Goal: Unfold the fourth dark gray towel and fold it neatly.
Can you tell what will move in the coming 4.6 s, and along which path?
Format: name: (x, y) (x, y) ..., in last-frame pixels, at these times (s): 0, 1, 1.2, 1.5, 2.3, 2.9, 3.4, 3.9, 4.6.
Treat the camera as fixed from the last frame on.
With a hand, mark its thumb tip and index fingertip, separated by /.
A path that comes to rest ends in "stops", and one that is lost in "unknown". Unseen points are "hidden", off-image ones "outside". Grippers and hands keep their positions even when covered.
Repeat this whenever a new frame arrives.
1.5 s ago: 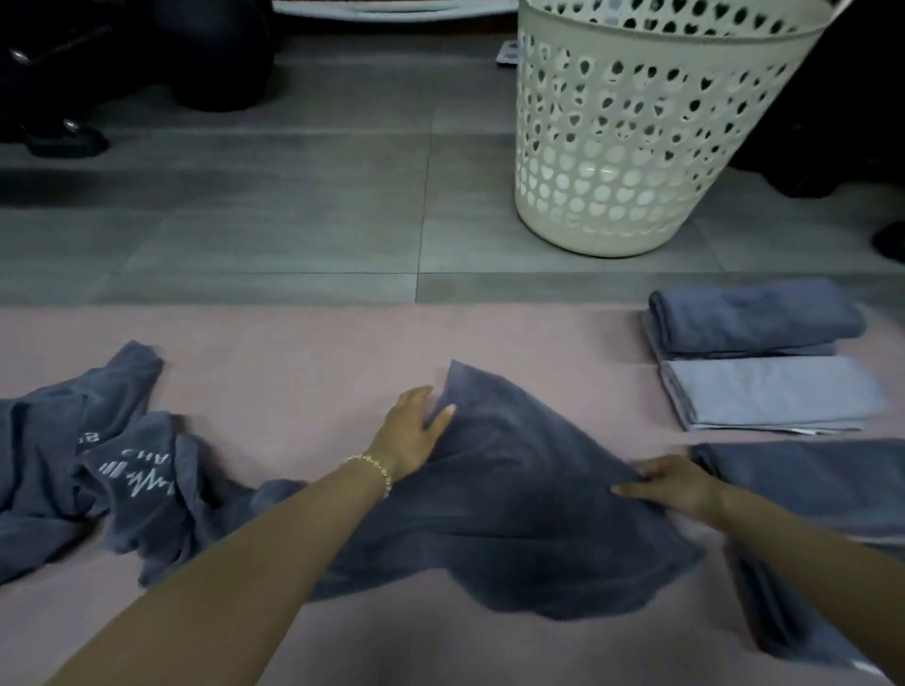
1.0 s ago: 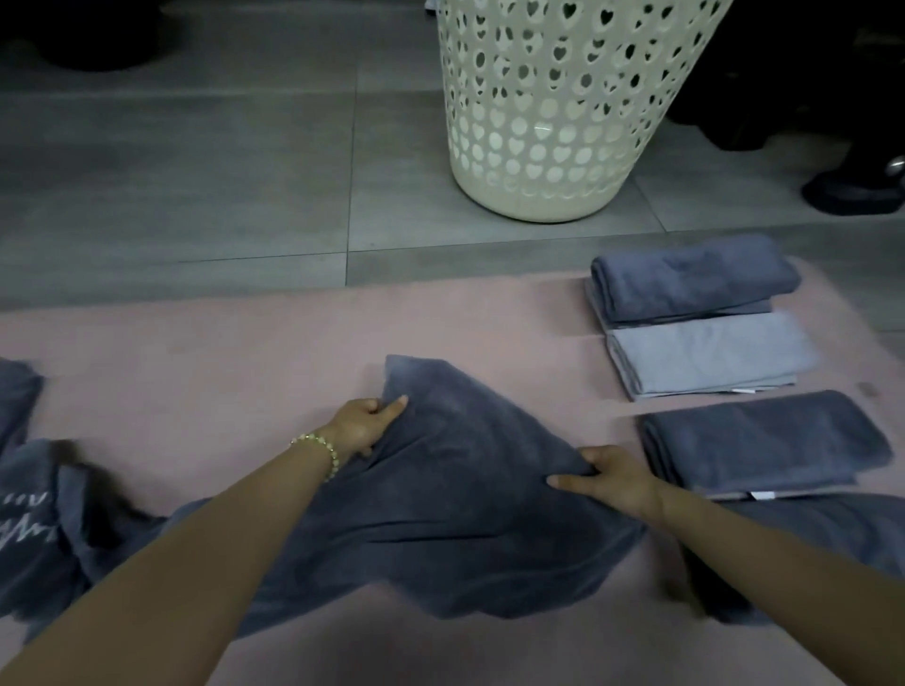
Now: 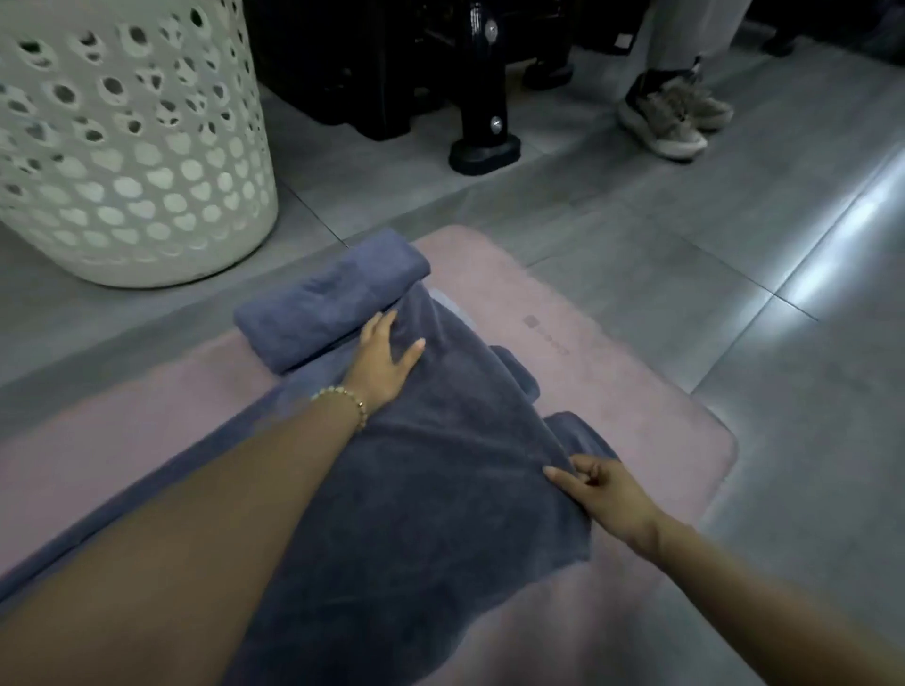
dark gray towel with white logo: (396, 509) (220, 616) (135, 642) outside outside outside outside outside outside
left hand: (420, 343)/(393, 316) outside outside outside outside outside outside outside (2, 584)/(30, 563)
right hand: (542, 471)/(574, 503) (43, 666)/(71, 606) outside outside outside outside outside outside (290, 547)/(293, 514)

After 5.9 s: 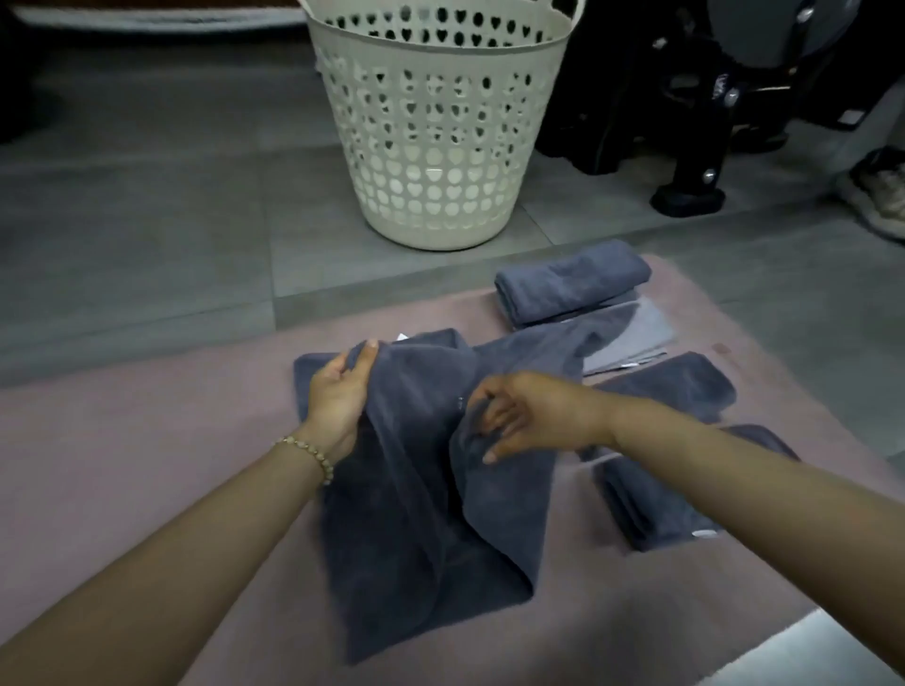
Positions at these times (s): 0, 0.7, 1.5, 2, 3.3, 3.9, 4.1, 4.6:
dark gray towel with white logo: (438, 481) (314, 498) (301, 486) (313, 494) (308, 477) (312, 490) (312, 493) (303, 491)
left hand: (374, 340)/(383, 351) (123, 420)/(185, 401) (23, 459)/(65, 471) (56, 476)/(99, 492) (216, 376)/(241, 399) (280, 373)/(268, 399) (262, 363)/(249, 389) (266, 331)/(288, 361)
right hand: (487, 460)/(471, 420) (149, 418)/(163, 434) (289, 416)/(295, 403) (358, 510)/(344, 440) (280, 402)/(294, 410) (318, 366)/(326, 376) (326, 359)/(335, 368) (271, 338)/(284, 340)

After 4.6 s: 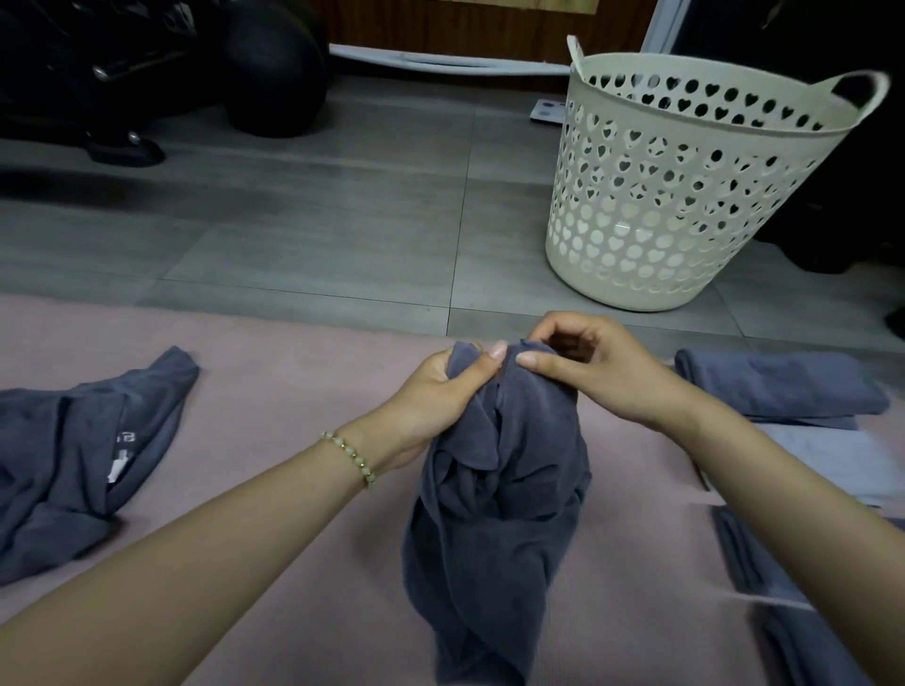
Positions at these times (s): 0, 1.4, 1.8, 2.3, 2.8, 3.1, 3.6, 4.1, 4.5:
dark gray towel with white logo: (495, 502) (448, 447) (467, 471) (450, 525) (451, 523) (449, 531) (449, 523) (450, 492) (452, 501)
left hand: (501, 346)/(504, 377) (258, 255)/(266, 275) (325, 299)/(324, 299) (328, 526)/(297, 541) (303, 555)/(308, 560) (305, 550)/(284, 581) (351, 403)/(354, 414) (349, 389)/(347, 398) (350, 402)/(336, 400)
right hand: (520, 357)/(523, 361) (722, 295)/(733, 272) (624, 327)/(636, 313) (607, 535)/(617, 525) (608, 589)/(595, 582) (620, 617)/(644, 631) (568, 411)/(565, 420) (567, 408)/(568, 412) (567, 423)/(576, 425)

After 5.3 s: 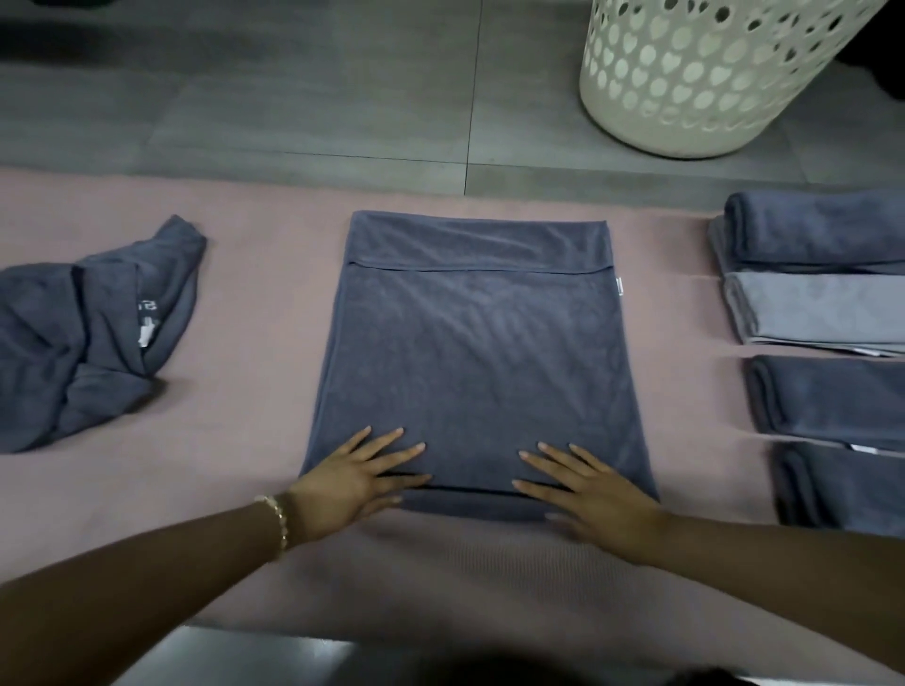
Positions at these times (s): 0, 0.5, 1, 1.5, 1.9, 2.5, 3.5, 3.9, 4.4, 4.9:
dark gray towel with white logo: (481, 368) (478, 335) (483, 308) (475, 330) (474, 395) (476, 382) (476, 366) stops
left hand: (405, 490)/(435, 462) (374, 366)/(354, 372) (366, 327)/(335, 333) (337, 330)/(337, 342) (339, 375)/(312, 341) (321, 306)/(329, 318) (327, 380)/(314, 393) (433, 385)/(422, 354) (364, 361)/(329, 326) (395, 326)/(383, 300)
right hand: (544, 506)/(519, 476) (603, 362)/(599, 358) (587, 341)/(623, 339) (606, 346)/(606, 355) (608, 403)/(636, 374) (644, 338)/(644, 347) (625, 409)/(641, 421) (461, 398)/(467, 381) (587, 397)/(601, 349) (579, 370)/(586, 346)

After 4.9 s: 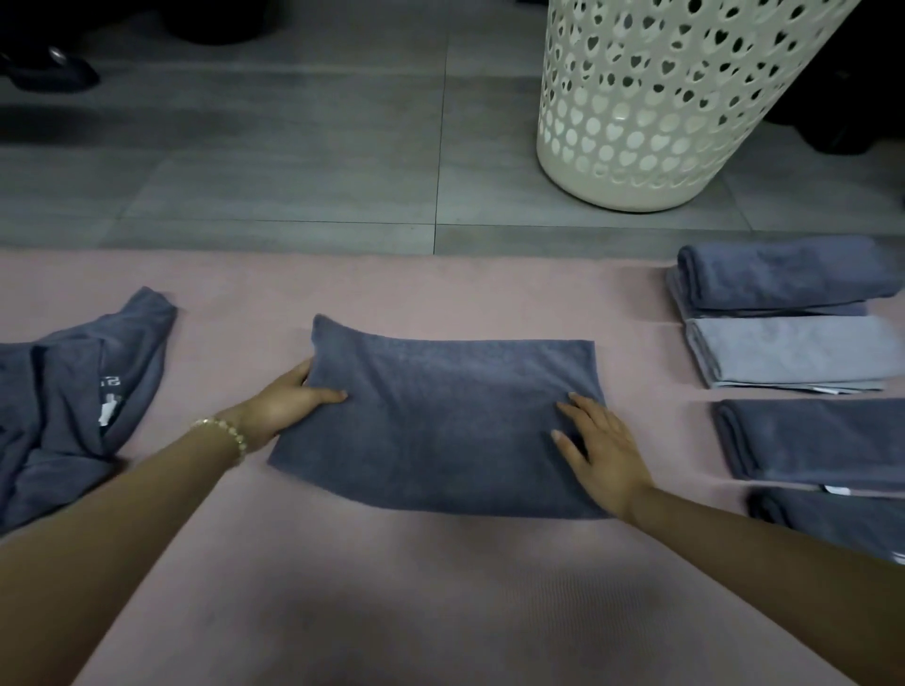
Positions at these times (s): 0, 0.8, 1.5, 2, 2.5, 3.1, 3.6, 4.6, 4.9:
dark gray towel with white logo: (445, 424) (530, 422) (533, 428) (505, 347) (466, 363) (471, 420) (470, 407) (463, 433) (464, 432)
left hand: (363, 393)/(352, 365) (534, 401)/(522, 356) (538, 378)/(527, 368) (515, 309)/(522, 288) (402, 356)/(382, 319) (448, 502)/(445, 438) (452, 445)/(450, 428) (393, 401)/(396, 434) (390, 404)/(395, 438)
right hand: (550, 427)/(558, 399) (581, 402)/(584, 414) (587, 434)/(601, 439) (576, 374)/(526, 424) (554, 398)/(570, 393) (496, 515)/(486, 455) (528, 472)/(515, 429) (524, 385)/(539, 402) (474, 379)/(492, 351)

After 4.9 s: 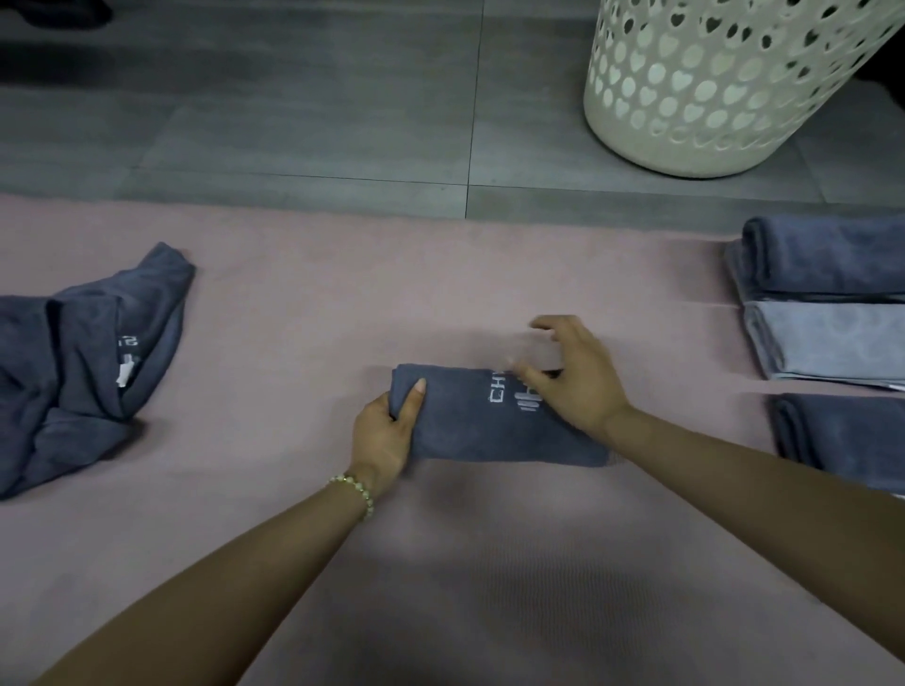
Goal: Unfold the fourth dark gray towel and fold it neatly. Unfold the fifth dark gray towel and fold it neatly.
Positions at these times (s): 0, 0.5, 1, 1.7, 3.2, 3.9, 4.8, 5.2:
dark gray towel with white logo: (495, 414) (487, 420) (586, 436) outside outside hidden hidden (840, 335)
dark gray towel with white tag: (82, 368) (82, 368) (82, 368) hidden hidden outside outside (316, 321)
left hand: (417, 379)/(420, 415) (457, 417)/(462, 441) (562, 406)/(551, 363) (785, 337)/(780, 361) (771, 290)/(704, 300) (132, 428)/(94, 400) (106, 320)/(84, 354) (457, 190)/(449, 224)
right hand: (510, 359)/(531, 328) (452, 381)/(475, 393) (526, 329)/(544, 305) outside outside (343, 384)/(342, 332) (280, 368)/(284, 364) (485, 227)/(460, 276)

